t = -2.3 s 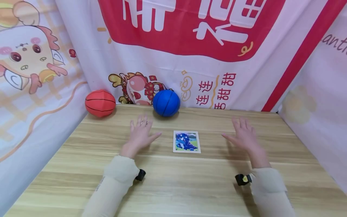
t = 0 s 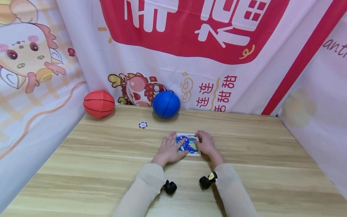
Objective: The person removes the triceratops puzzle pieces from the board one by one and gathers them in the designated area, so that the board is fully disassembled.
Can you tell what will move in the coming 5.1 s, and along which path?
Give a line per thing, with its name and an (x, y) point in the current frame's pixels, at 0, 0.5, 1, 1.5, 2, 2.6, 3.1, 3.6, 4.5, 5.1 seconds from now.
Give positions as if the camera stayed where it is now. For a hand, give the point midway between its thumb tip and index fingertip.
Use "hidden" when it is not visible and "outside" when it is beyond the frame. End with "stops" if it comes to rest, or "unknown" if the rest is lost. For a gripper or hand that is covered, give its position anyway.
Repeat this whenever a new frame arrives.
puzzle piece with green hill and sky: (192, 138) (193, 137) (194, 137) (199, 135) (225, 133) (240, 137) stops
right hand: (192, 138) (193, 137) (192, 137) (198, 134) (223, 132) (239, 135) (238, 135) (225, 129) (188, 137) (186, 139)

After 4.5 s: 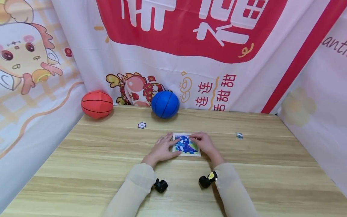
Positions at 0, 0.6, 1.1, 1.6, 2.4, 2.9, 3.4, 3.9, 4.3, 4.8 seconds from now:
puzzle piece with blue dinosaur frill: (185, 139) (185, 139) (185, 139) (185, 139) (185, 138) (186, 135) (214, 128) (228, 132) stops
right hand: (187, 137) (186, 139) (186, 139) (185, 138) (185, 136) (187, 134) (214, 129) (228, 133) (227, 134) (225, 132)

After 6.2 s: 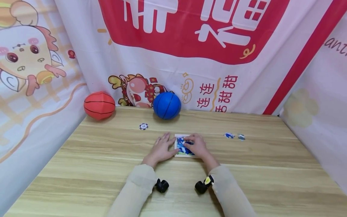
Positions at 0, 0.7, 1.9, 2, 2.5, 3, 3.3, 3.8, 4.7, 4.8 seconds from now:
lavender and blue corner puzzle piece: (180, 139) (181, 139) (182, 135) (187, 133) (212, 129) (219, 132) stops
right hand: (181, 141) (180, 140) (182, 134) (187, 132) (211, 129) (219, 132) (217, 133) (217, 132) (196, 140) (194, 142)

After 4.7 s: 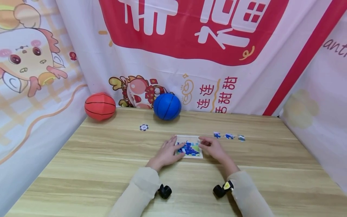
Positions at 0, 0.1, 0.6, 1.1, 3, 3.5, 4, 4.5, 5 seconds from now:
light green edge puzzle piece: (196, 147) (196, 147) (196, 147) (195, 145) (246, 145) (244, 148) stops
right hand: (196, 141) (194, 143) (193, 146) (193, 145) (245, 145) (244, 147) (243, 146) (224, 139) (192, 142)

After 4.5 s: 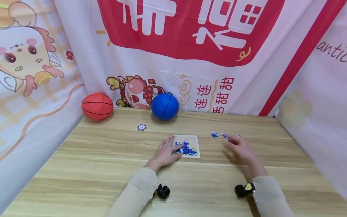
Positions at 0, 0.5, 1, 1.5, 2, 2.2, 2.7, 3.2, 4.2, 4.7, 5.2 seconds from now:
dark blue center puzzle piece: (186, 146) (186, 146) (186, 146) (186, 145) (186, 144) (190, 141) (217, 140) (231, 144) stops
right hand: (222, 139) (190, 142) (184, 146) (185, 145) (186, 143) (189, 141) (216, 139) (230, 143) (228, 142) (217, 135) (188, 138)

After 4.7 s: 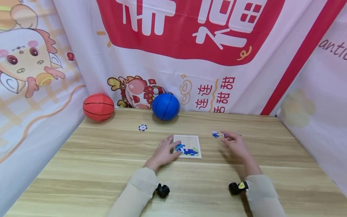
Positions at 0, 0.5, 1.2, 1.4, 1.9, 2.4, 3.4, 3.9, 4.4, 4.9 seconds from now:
puzzle piece with light blue dinosaur face: (180, 146) (180, 146) (180, 146) (180, 145) (181, 145) (193, 139) (219, 142) (217, 143) (217, 143) hidden
right hand: (218, 135) (189, 138) (179, 145) (179, 145) (179, 144) (192, 138) (218, 142) (217, 143) (216, 142) (203, 143)

